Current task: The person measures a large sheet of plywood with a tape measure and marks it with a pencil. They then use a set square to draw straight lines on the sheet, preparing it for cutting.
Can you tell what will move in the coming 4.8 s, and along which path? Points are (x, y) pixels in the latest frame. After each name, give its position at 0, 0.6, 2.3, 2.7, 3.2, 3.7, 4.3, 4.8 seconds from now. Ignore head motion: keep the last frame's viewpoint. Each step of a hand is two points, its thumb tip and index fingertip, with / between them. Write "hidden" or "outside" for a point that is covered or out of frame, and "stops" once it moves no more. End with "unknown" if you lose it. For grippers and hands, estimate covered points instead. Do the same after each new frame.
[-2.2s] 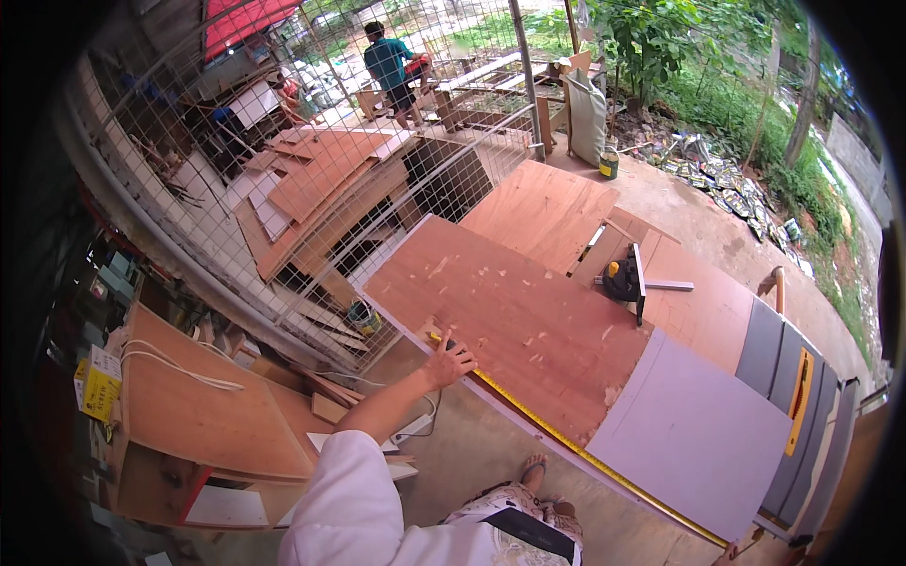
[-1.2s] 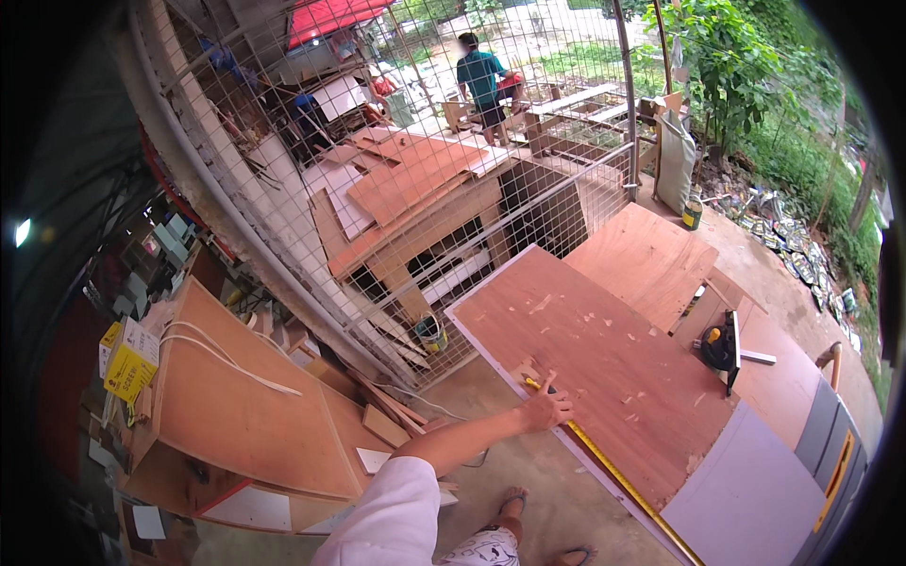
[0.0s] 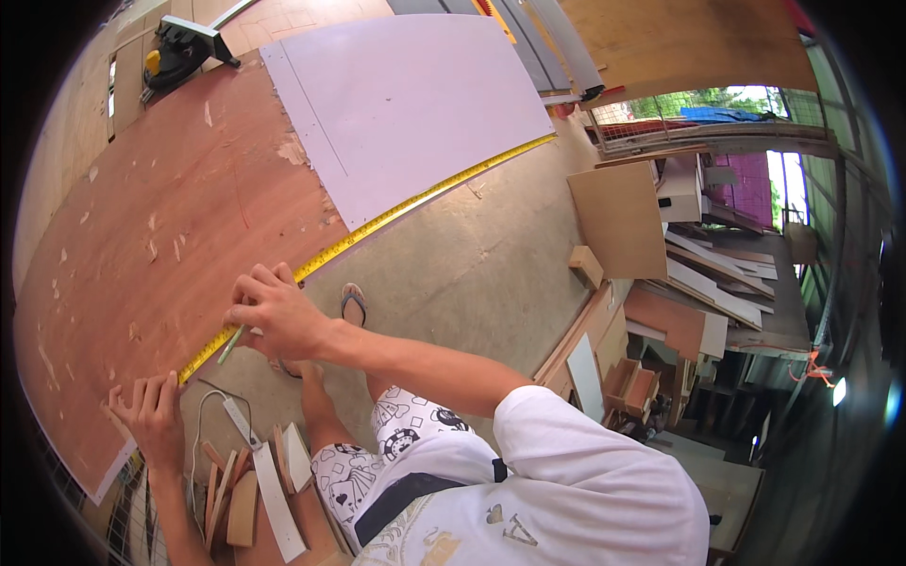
green pencil: (232, 341) (260, 321) (262, 281) (246, 303) (246, 313) stops
left hand: (172, 395)/(168, 376) (193, 381)/(186, 368) (187, 389)/(183, 365) (196, 386)/(190, 367) stops
right hand: (243, 340)/(232, 330) (265, 325)/(243, 314) (234, 312)/(230, 307) (218, 327)/(226, 324) (216, 337)/(222, 333) stops

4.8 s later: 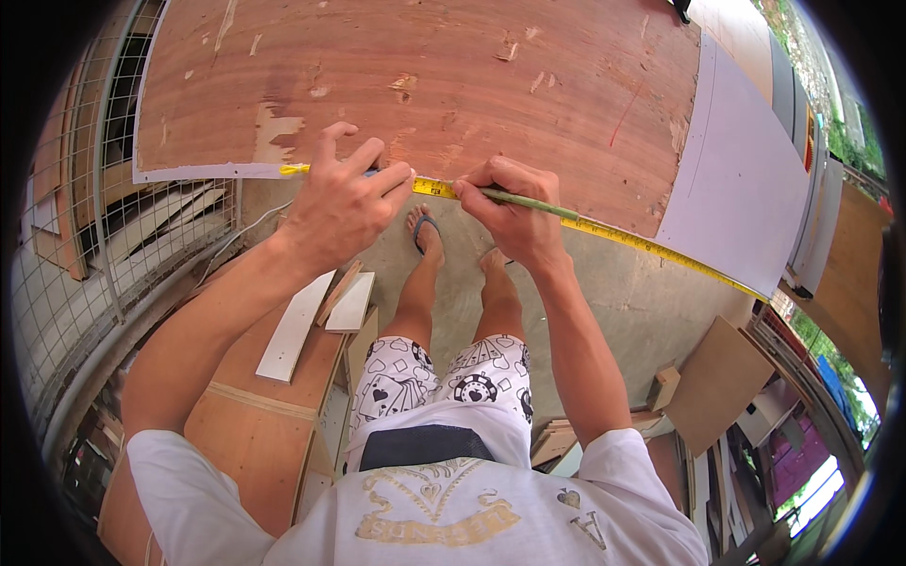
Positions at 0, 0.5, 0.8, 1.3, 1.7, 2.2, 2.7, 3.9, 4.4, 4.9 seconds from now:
yellow tape measure: (367, 173) (369, 173) (368, 169) (361, 163) (362, 163) (362, 162) (364, 160) (301, 252) (419, 42) outside
green pencil: (521, 201) (522, 200) (522, 199) (518, 200) (517, 200) (518, 199) (519, 198) hidden (737, 177) (720, 60)
left hand: (390, 195)/(406, 172) (390, 197)/(406, 173) (389, 194)/(405, 173) (394, 186)/(390, 187) (392, 186)/(389, 189) (396, 185)/(394, 186) (396, 184)/(393, 187) (333, 272)/(349, 249) (432, 63)/(460, 42) outside
right hand: (461, 185)/(471, 187) (462, 184)/(472, 186) (462, 183)/(472, 185) (460, 185)/(472, 188) (459, 184)/(474, 189) (460, 181)/(474, 185) (461, 180)/(475, 186) (610, 290)/(624, 284) (741, 172)/(739, 181) (724, 59)/(721, 64)

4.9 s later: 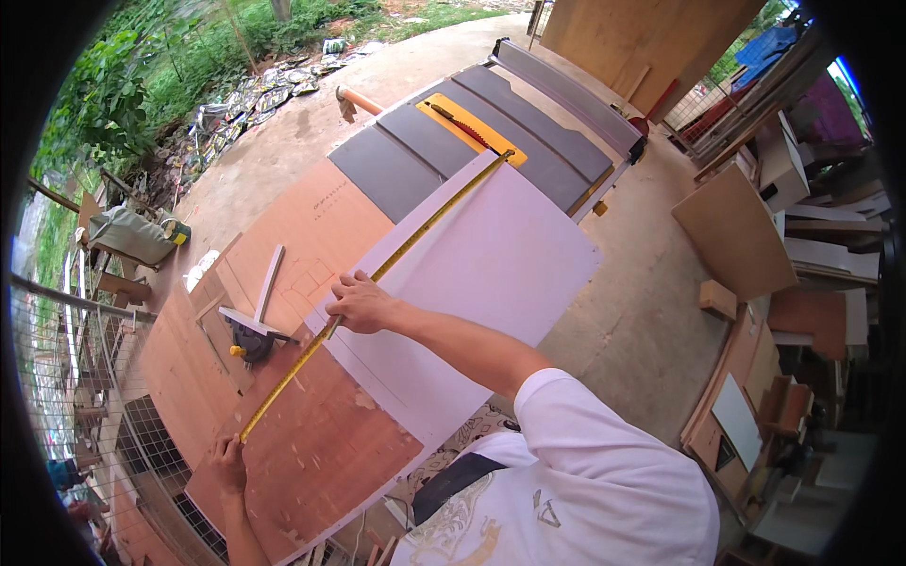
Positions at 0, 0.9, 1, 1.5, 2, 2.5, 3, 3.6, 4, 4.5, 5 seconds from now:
yellow tape measure: (235, 447) (229, 427) (229, 429) (231, 425) (231, 422) (231, 424) (233, 426) (240, 423) (244, 422) stops
green pencil: (335, 324) (326, 317) (326, 315) (330, 314) (332, 310) (333, 310) (333, 305) (281, 379) (277, 345) (267, 401) (243, 368)
left hand: (241, 445)/(238, 436) (237, 427)/(234, 419) (239, 428)/(236, 420) (238, 424)/(236, 418) (238, 423)/(238, 417) (238, 422)/(238, 417) (240, 425)/(239, 415) (242, 419)/(245, 414) stops
right hand: (334, 323)/(341, 318) (325, 315)/(330, 314) (326, 315)/(331, 314) (333, 310)/(329, 308) (335, 304)/(331, 306) (337, 305)/(331, 307) (337, 303)/(334, 298) (270, 372)/(267, 368) (279, 342)/(264, 341) (261, 400)/(250, 399) (225, 378)/(233, 383)

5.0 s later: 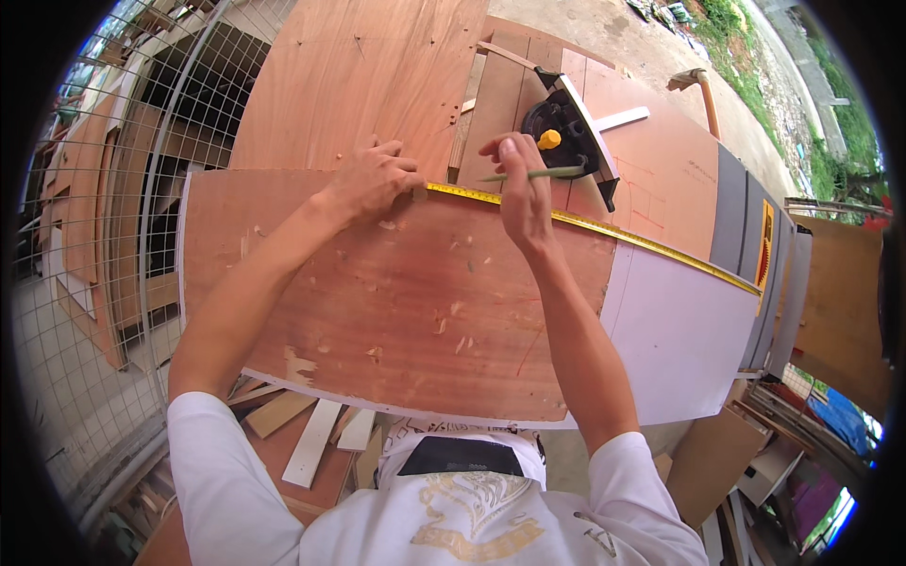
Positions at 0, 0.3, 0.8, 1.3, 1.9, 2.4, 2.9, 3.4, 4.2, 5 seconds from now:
yellow tape measure: (401, 194) (402, 191) (402, 193) (401, 193) (402, 193) (400, 193) (399, 194) (399, 195) (379, 191) (370, 382)
green pencil: (535, 174) (491, 180) (491, 179) (489, 180) (489, 180) (491, 180) (490, 177) (488, 178) (521, 211) (530, 416)
left hand: (401, 190)/(413, 186) (403, 187)/(419, 183) (405, 189)/(416, 185) (406, 189)/(415, 186) (403, 190)/(415, 186) (401, 192)/(415, 187) (401, 200)/(418, 186) (404, 200)/(416, 190) (392, 209)/(402, 181) (377, 373)/(383, 363)
right hand: (492, 147)/(480, 158) (452, 169)/(460, 179) (451, 177)/(462, 184) (449, 179)/(462, 184) (449, 179)/(464, 184) (449, 176)/(462, 181) (447, 175)/(462, 181) (449, 173)/(461, 180) (525, 202)/(520, 189) (540, 423)/(544, 409)

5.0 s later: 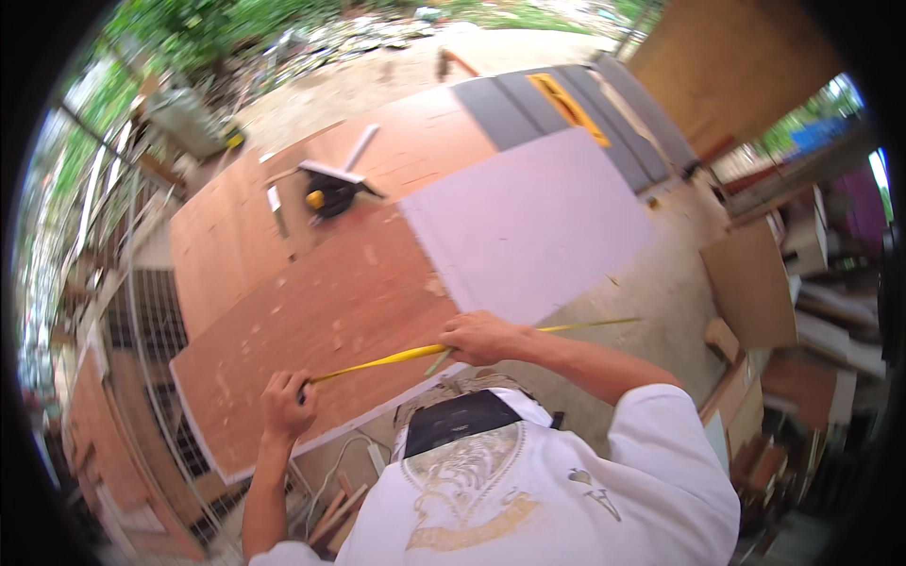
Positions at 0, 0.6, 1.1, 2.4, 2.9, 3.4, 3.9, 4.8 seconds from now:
yellow tape measure: (300, 389) (434, 414) (500, 492) outside hidden hidden hidden hidden
green pencil: (442, 358) (538, 402) (562, 417) (467, 540) (549, 499) hidden hidden hidden
left hand: (308, 387)/(308, 378) (459, 432)/(467, 377) (514, 466)/(516, 435) outside outside outside outside (679, 486)/(671, 485)
right hand: (452, 357)/(450, 347) (541, 390)/(528, 386) (560, 410)/(544, 413) (479, 540)/(470, 536) (562, 497)/(550, 493) (530, 535)/(526, 528) outside outside

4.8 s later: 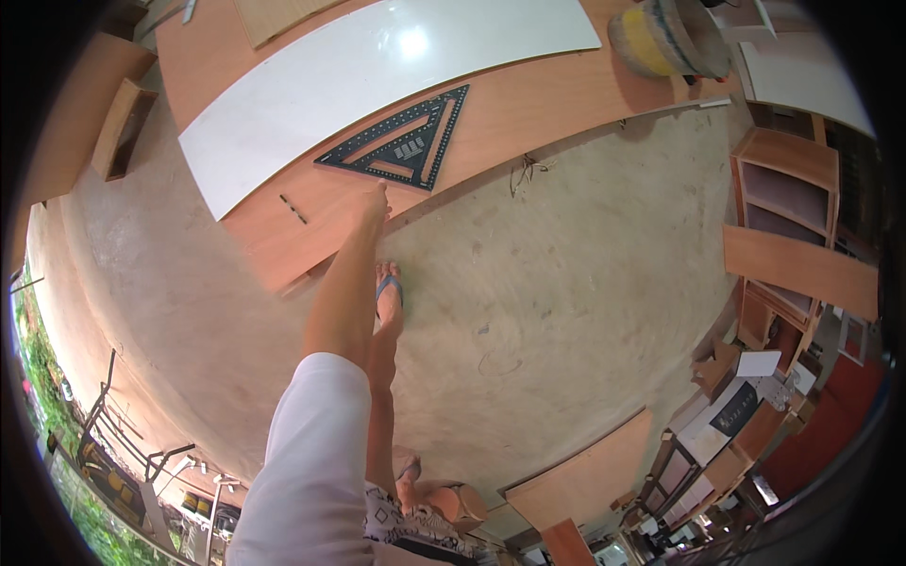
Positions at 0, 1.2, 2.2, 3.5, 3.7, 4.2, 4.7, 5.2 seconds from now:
green pencil: hidden (458, 470) outside outside outside outside stops
black triangular set square: (406, 143) (220, 543) outside outside stops
left hand: (381, 178)/(379, 193) (259, 546)/(245, 537) outside outside outside outside stops
right hand: (472, 528)/(466, 532) (439, 477)/(448, 463) outside outside outside stops

